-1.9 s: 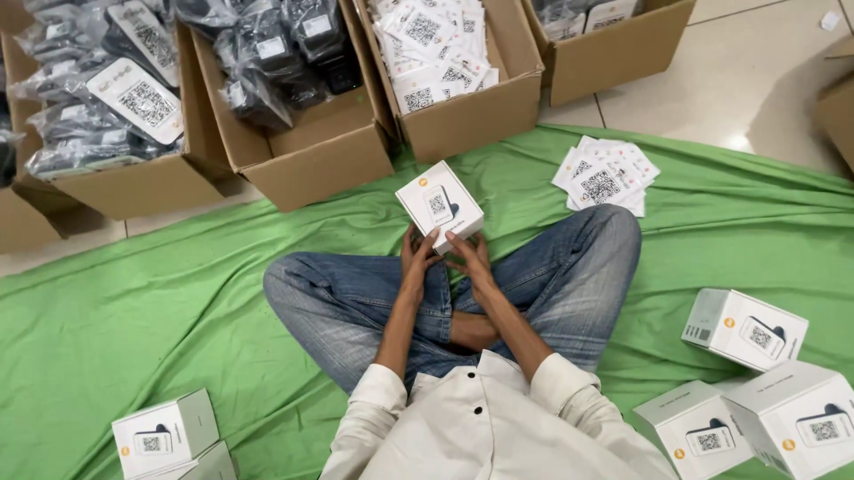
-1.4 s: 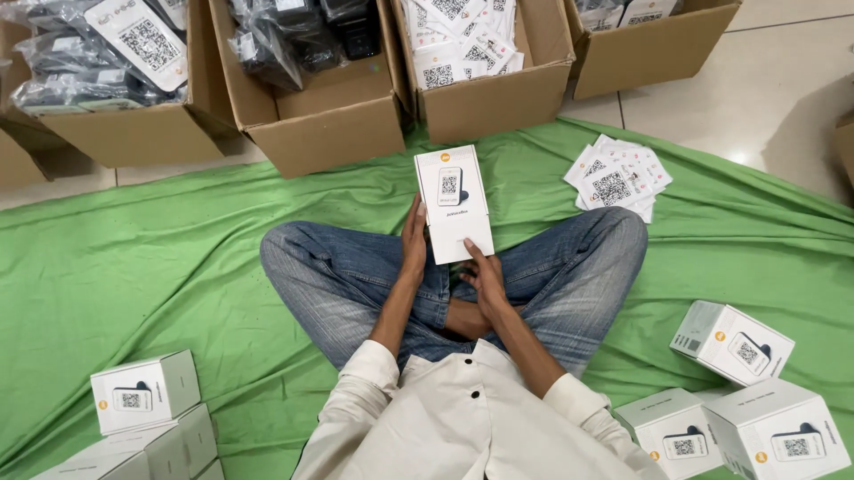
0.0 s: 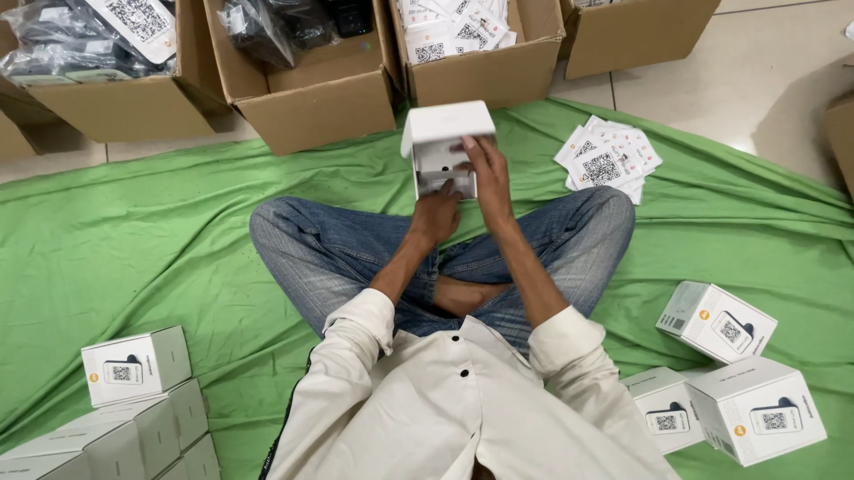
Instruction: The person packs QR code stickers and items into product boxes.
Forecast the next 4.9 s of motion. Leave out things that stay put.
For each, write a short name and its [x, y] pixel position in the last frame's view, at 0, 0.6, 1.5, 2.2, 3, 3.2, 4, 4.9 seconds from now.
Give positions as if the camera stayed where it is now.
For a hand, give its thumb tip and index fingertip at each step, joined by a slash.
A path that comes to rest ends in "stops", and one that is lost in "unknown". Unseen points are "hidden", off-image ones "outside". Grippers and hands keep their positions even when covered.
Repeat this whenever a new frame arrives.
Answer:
white product box: [447, 160] [445, 185] [448, 187] [451, 179] [451, 167] stops
plastic-wrapped QR speaker device: [258, 31] [258, 31] [258, 31] [258, 31] [258, 31] [258, 31] [244, 46] [321, 152]
left hand: [458, 211]/[460, 192] [433, 187]/[397, 157] [435, 191]/[415, 154] [445, 197]/[419, 143] [317, 112]/[315, 102] [322, 132]/[318, 121] [253, 80]/[211, 31] [329, 180]/[279, 116]
right hand: [467, 142]/[457, 135] [462, 200]/[461, 146] [457, 180]/[446, 138] [462, 192]/[454, 132] [431, 211]/[423, 188] [418, 200]/[417, 177] [257, 82]/[247, 54] [404, 146]/[380, 126]

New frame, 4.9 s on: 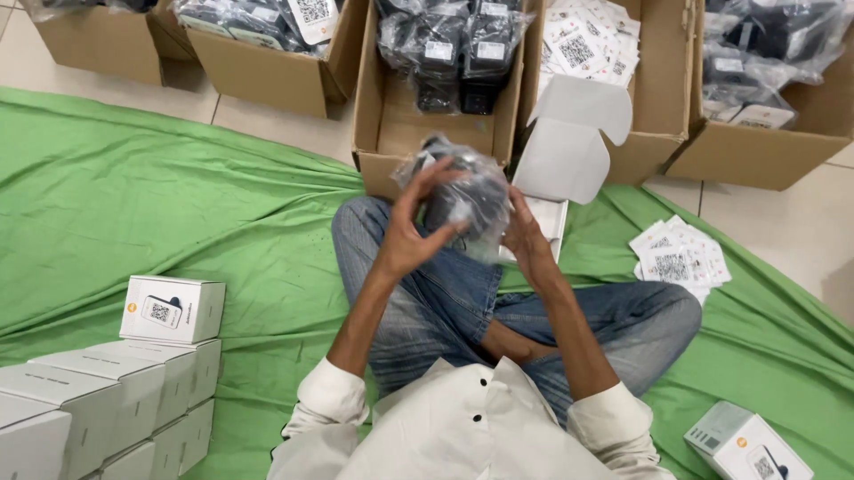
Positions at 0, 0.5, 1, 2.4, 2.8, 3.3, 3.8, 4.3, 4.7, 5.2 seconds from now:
plastic-wrapped QR speaker device: [460, 197] [504, 327] [556, 352] [545, 358] [540, 354] [541, 352] [537, 344] [539, 285] [560, 235] [563, 226]
left hand: [466, 228]/[449, 160] [493, 332]/[493, 299] [533, 332]/[540, 304] [523, 368]/[541, 344] [530, 344]/[535, 340] [550, 360]/[559, 338] [525, 351]/[532, 324] [525, 271]/[512, 246] [536, 274]/[537, 202] [530, 259]/[541, 202]
right hand: [535, 215]/[510, 186] [521, 329]/[517, 303] [580, 355]/[574, 347] [581, 380]/[566, 365] [553, 360]/[545, 353] [551, 346]/[555, 326] [546, 361]/[552, 327] [543, 334]/[565, 278] [565, 276]/[584, 230] [576, 272]/[581, 225]

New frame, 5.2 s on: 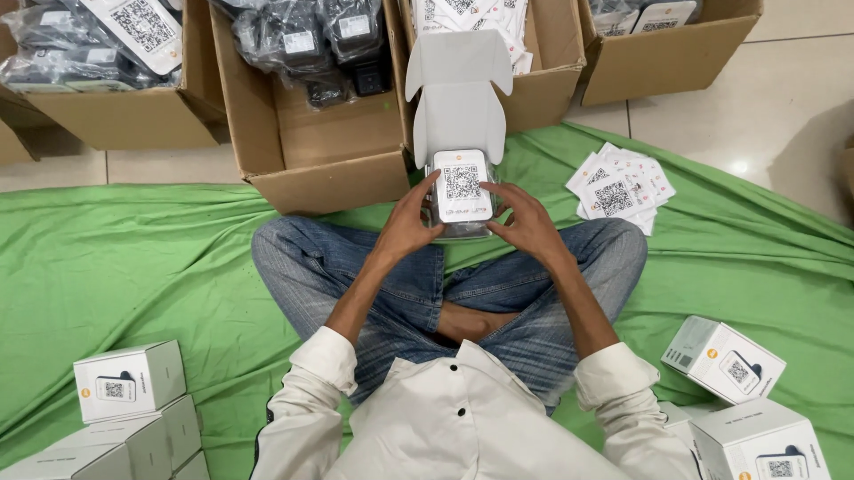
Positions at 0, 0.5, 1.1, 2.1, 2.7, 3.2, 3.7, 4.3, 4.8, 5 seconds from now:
plastic-wrapped QR speaker device: [462, 188] [461, 189] [460, 189] [459, 189] [462, 183] [490, 183] [490, 183] hidden hidden hidden
QR code sticker: [612, 197] [612, 197] [612, 197] [612, 197] [612, 197] [628, 193] [629, 177] [462, 188] stops
left hand: [444, 229]/[437, 170] [439, 227]/[443, 180] [449, 229]/[438, 182] [451, 219]/[423, 174] [447, 206]/[427, 178] [572, 215]/[583, 182] [601, 196]/[604, 188] [442, 189]/[438, 195] [441, 183]/[422, 161] [443, 186]/[421, 156]
right hand: [488, 229]/[480, 182] [487, 224]/[482, 188] [492, 206]/[486, 184] [480, 215]/[492, 158] [486, 201]/[495, 184] [649, 210]/[690, 178] [625, 217]/[621, 210] [485, 189]/[492, 193] [474, 188]/[496, 133] [476, 185]/[495, 130]

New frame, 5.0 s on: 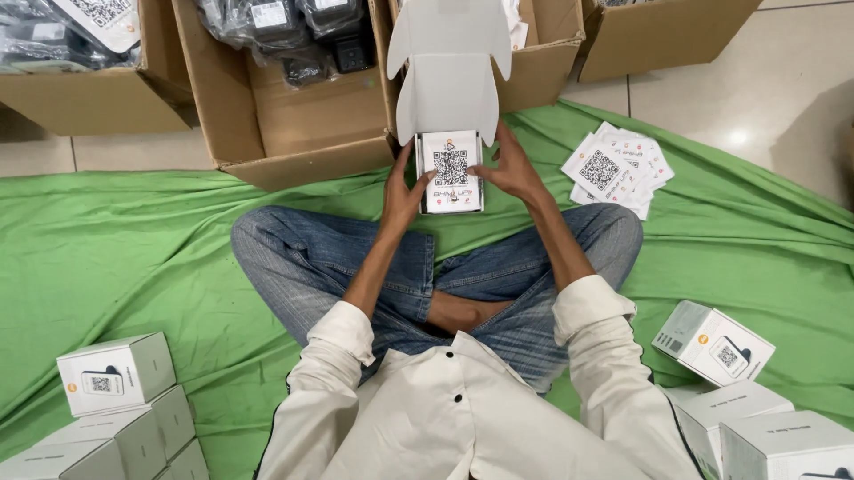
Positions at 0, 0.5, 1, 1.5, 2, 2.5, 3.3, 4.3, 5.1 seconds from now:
white product box: [450, 169] [457, 181] [458, 182] [460, 187] [461, 186] [462, 191] [461, 179] [459, 178] [459, 143]
QR code sticker: [451, 171] [454, 216] [454, 216] hidden hidden hidden hidden hidden hidden
left hand: [434, 172]/[411, 139] [434, 179]/[422, 138] [434, 191]/[425, 144] [438, 222]/[430, 151] [441, 219]/[429, 152] [435, 224]/[442, 181] [421, 218]/[428, 174] [447, 224]/[423, 190] [443, 155]/[416, 119]
right hand: [469, 171]/[489, 112] [476, 183]/[485, 138] [476, 194]/[483, 145] [482, 205]/[484, 154] [483, 209]/[490, 148] [489, 220]/[481, 181] [534, 201]/[514, 162] [478, 223]/[494, 174] [476, 142]/[490, 111]

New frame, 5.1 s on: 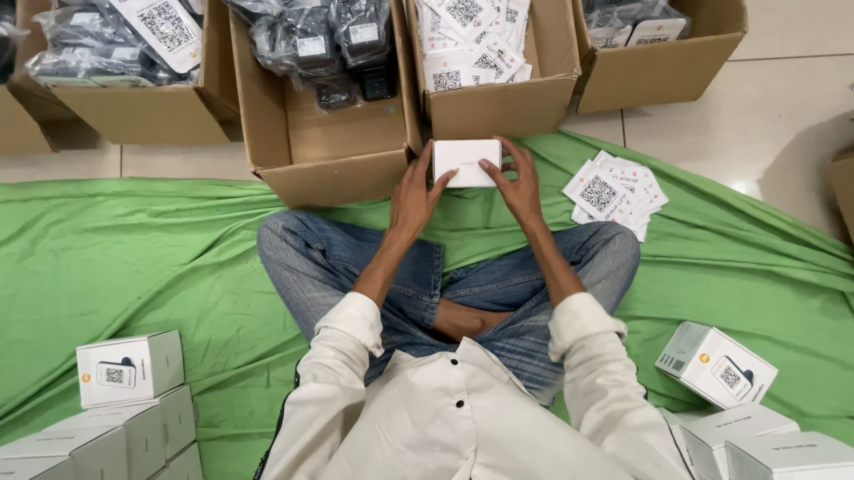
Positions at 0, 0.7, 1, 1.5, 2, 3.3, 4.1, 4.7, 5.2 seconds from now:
white product box: [467, 163] [361, 204] [152, 302] [78, 383] [85, 405] stops
white product box: [783, 459] hidden hidden hidden hidden outside [532, 259] [483, 235] [476, 233]
left hand: [452, 174]/[428, 140] [347, 277]/[311, 240] [193, 356]/[172, 351] [138, 404]/[129, 398] [194, 340]/[187, 324] outside/[777, 456] [479, 196]/[485, 175] [459, 225]/[442, 198] [422, 181]/[409, 177]
right hand: [482, 163]/[496, 137] [373, 226]/[373, 191] [131, 312]/[131, 283] [90, 386]/[34, 385] [220, 290]/[187, 268] outside [548, 277]/[552, 249] [500, 251]/[509, 240] [494, 250]/[504, 239]

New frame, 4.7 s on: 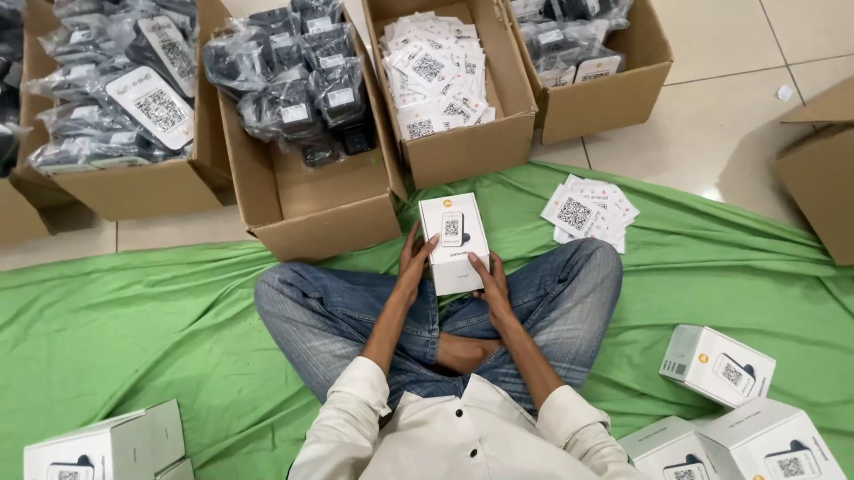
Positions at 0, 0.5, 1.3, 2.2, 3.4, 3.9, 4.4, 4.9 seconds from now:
white product box: [455, 240] [450, 238] [443, 235] [447, 223] [444, 239] stops
left hand: [435, 240]/[417, 221] [397, 206]/[386, 206] [411, 275]/[411, 257] [459, 286]/[457, 249] [466, 291]/[460, 263] [438, 254]/[418, 213] [437, 260]/[421, 213] [440, 257]/[423, 206]
right hand: [473, 257]/[482, 250] [469, 258]/[478, 250] [472, 286]/[465, 268] [473, 238]/[470, 229] [466, 220]/[464, 178] [459, 253]/[445, 206] [457, 254]/[454, 226] [460, 255]/[458, 222]

